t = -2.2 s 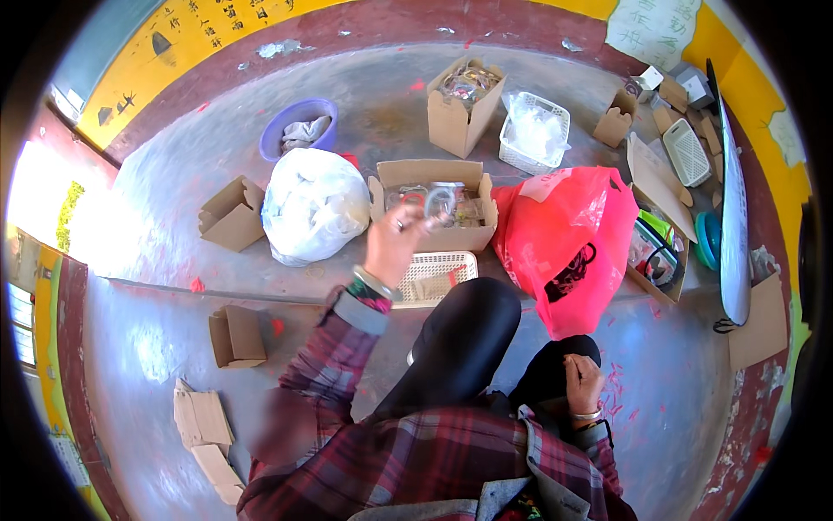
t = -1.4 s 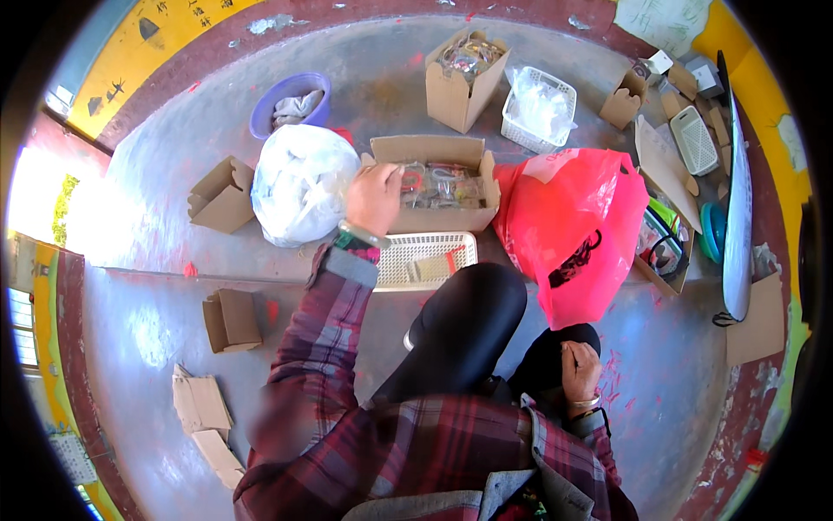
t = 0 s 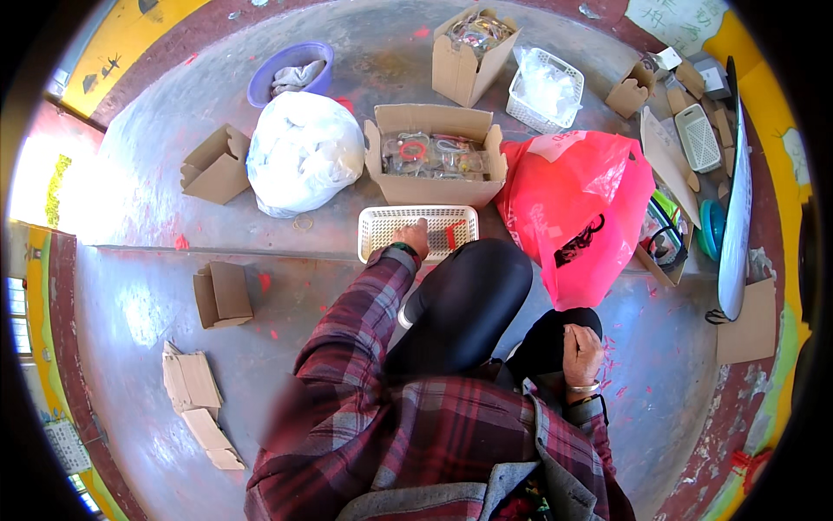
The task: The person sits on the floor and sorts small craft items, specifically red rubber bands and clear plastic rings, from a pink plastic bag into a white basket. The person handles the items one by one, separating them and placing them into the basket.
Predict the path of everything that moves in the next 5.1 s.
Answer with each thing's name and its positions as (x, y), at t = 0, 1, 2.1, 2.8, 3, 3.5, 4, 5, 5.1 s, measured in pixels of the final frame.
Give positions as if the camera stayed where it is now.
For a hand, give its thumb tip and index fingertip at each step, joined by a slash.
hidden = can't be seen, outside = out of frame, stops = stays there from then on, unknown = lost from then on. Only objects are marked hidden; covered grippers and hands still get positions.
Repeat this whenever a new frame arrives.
small clear self-seal bag: (440, 238) (421, 236) (427, 249) (643, 421) (663, 436) (686, 447) (678, 449) (672, 432) (674, 434)
thin red peel-off strip: (450, 237) (436, 224) (445, 237) (530, 295) (564, 321) (662, 399) (651, 401) stops
left hand: (425, 243)/(421, 230) (415, 231)/(413, 230) (412, 219)/(412, 221) (555, 328)/(554, 329) (551, 340)/(550, 342) (555, 343)/(554, 341) (551, 340)/(552, 342) (556, 329)/(557, 332) (553, 328)/(554, 330)

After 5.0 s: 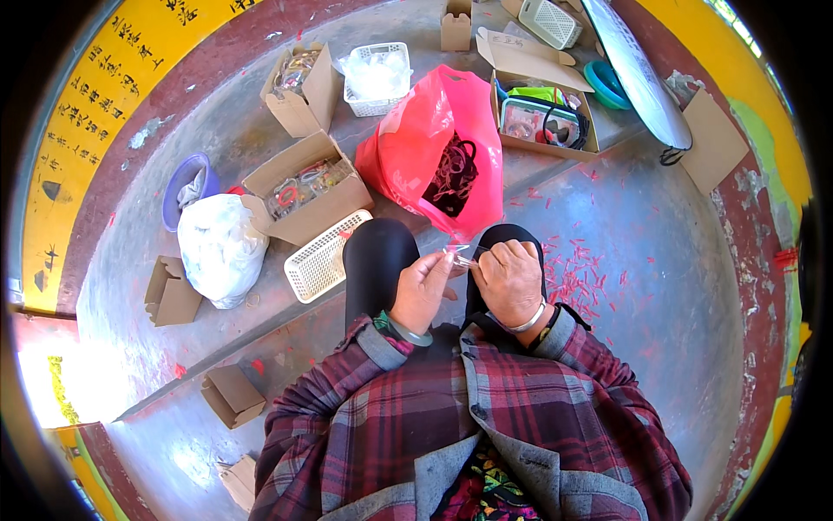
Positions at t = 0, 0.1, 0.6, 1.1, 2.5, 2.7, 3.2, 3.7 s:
small clear self-seal bag: (461, 260) (462, 261) (458, 266) (450, 268) (455, 266) (451, 291) (449, 300) (459, 283)
thin red peel-off strip: (456, 247) (457, 248) (447, 250) (438, 251) hidden (453, 270) stops
left hand: (451, 258)/(462, 260) (449, 259)/(458, 260) (445, 258)/(451, 261) (445, 262)/(444, 264) (451, 268)/(455, 265) (454, 273)/(459, 271) (450, 279)/(451, 280) (462, 276)/(467, 274)
right hand: (481, 267)/(488, 270) (482, 269)/(487, 270) (478, 280)/(480, 276) (464, 282)/(473, 262) (471, 257)/(471, 253) (461, 210)/(452, 200) (384, 173)/(377, 157) (446, 161)/(441, 152)

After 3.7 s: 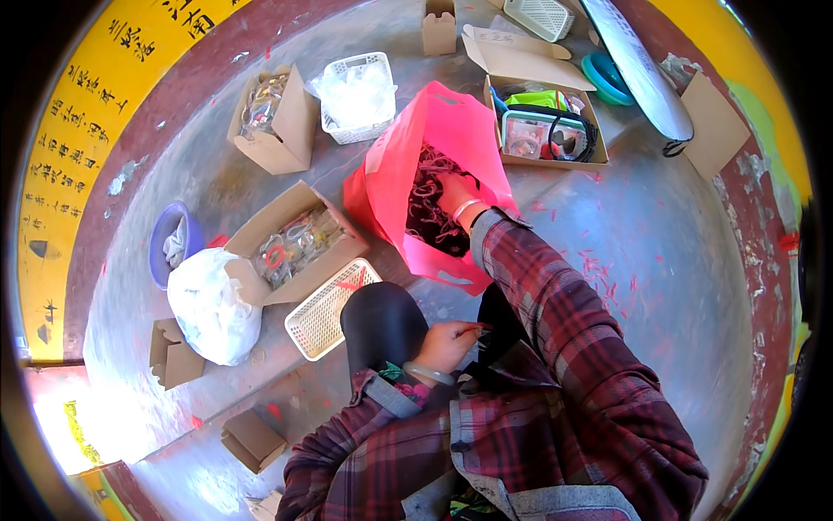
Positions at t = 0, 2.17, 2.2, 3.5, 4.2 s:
small clear self-seal bag: (472, 339) (472, 345) (472, 345) (472, 341) (484, 352)
dark elastic band with a charm: hidden (525, 331) (524, 332) (516, 340) (490, 350)
thin red peel-off strip: (467, 330) (471, 329) (471, 330) (472, 328) (485, 341)
right hand: (444, 192)/(438, 180) (543, 346)/(535, 336) (543, 345)/(534, 336) (530, 341)/(528, 338) (506, 360)/(506, 356)

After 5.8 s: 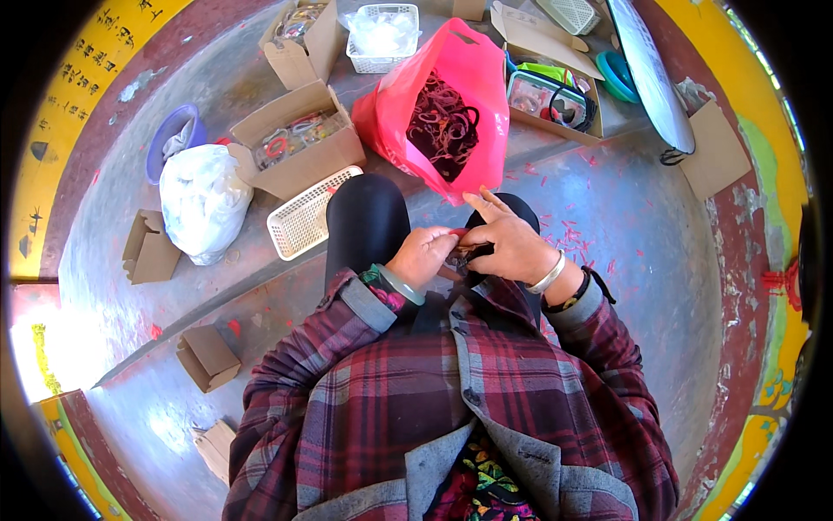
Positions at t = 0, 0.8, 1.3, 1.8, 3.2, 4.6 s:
small clear self-seal bag: (457, 254) (449, 200) (404, 192) (419, 201) (420, 215) (426, 212)
dark elastic band with a charm: (465, 254) (477, 197) (422, 197) (432, 207) (431, 229) (437, 225)
left hand: (458, 233)/(473, 239) (422, 194)/(433, 186) (395, 190)/(417, 176) (404, 192)/(430, 184) (419, 188)/(441, 188) (421, 195)/(447, 189)
right hand: (476, 264)/(464, 249) (486, 199)/(476, 199) (479, 211)/(474, 196) (471, 244)/(464, 230) (435, 275)/(427, 223) (447, 239)/(431, 206)

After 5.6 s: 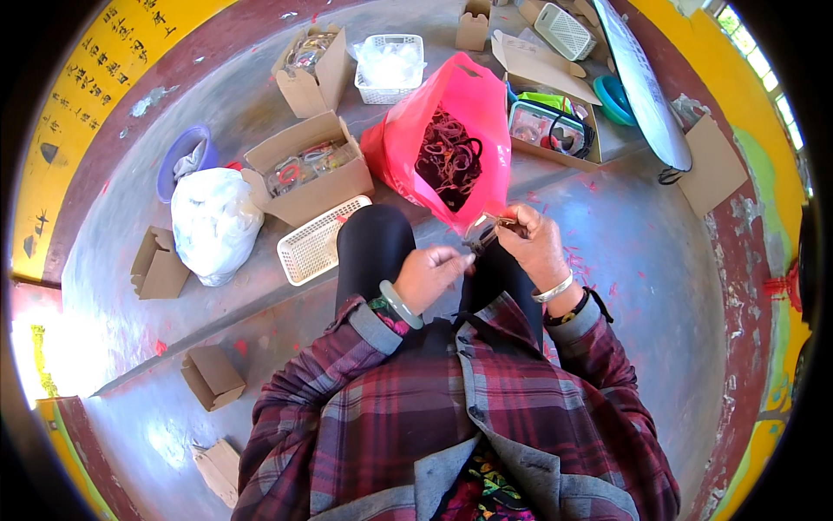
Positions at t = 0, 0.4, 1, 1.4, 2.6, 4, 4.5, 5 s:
small clear self-seal bag: (484, 233) (476, 249) (478, 253) (477, 255) (473, 255) (466, 251) (468, 262) (469, 263)
dark elastic band with a charm: (495, 229) (476, 250) (478, 256) (478, 258) (473, 257) hidden hidden hidden
left hand: (469, 262)/(466, 254) (469, 246)/(479, 240) (475, 253)/(483, 244) (477, 258)/(484, 246) (463, 246)/(476, 242) (465, 252)/(477, 243) (468, 263)/(475, 255) (466, 268)/(474, 260)
right hand: (496, 230)/(497, 222) (490, 243)/(491, 231) (498, 242)/(496, 233) (495, 254)/(490, 241) (485, 244)/(490, 233) (478, 252)/(475, 241) (478, 265)/(482, 264) (480, 264)/(482, 262)

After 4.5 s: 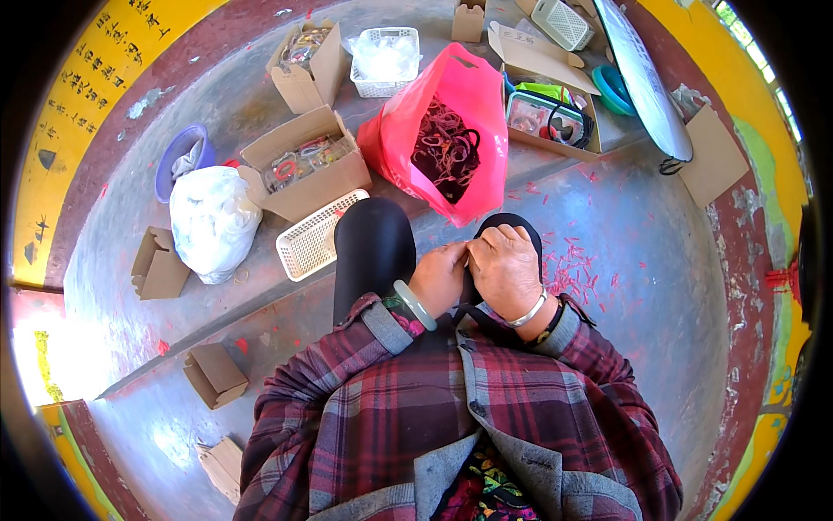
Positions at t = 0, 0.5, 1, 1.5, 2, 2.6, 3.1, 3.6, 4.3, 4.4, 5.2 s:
small clear self-seal bag: (466, 254) (467, 255) (467, 254) (472, 255) (473, 254) (477, 249) (474, 257) (478, 264) (479, 272) (479, 272) (475, 260)
dark elastic band with a charm: hidden hidden hidden hidden (470, 255) (474, 252) (475, 257) (479, 264) (480, 271) (480, 271) (477, 258)
thin red peel-off strip: hidden hidden hidden (484, 244) (553, 244) hidden hidden hidden hidden hidden hidden
left hand: (466, 255)/(472, 247) (464, 260)/(471, 251) (462, 261)/(474, 249) (467, 252)/(478, 250) (458, 242)/(476, 246) (460, 239)/(476, 241) (463, 243)/(478, 240) (466, 246)/(475, 246) (461, 247)/(478, 247) (459, 246)/(477, 245) (462, 238)/(472, 238)
right hand: (475, 256)/(479, 255) (477, 255)/(479, 253) (476, 255)/(479, 253) (496, 241)/(493, 242) (566, 252)/(562, 253) (578, 249)/(572, 248) (489, 245)/(488, 242) (488, 247)/(487, 246) (489, 256)/(482, 252) (490, 256)/(482, 253) (489, 241)/(487, 239)

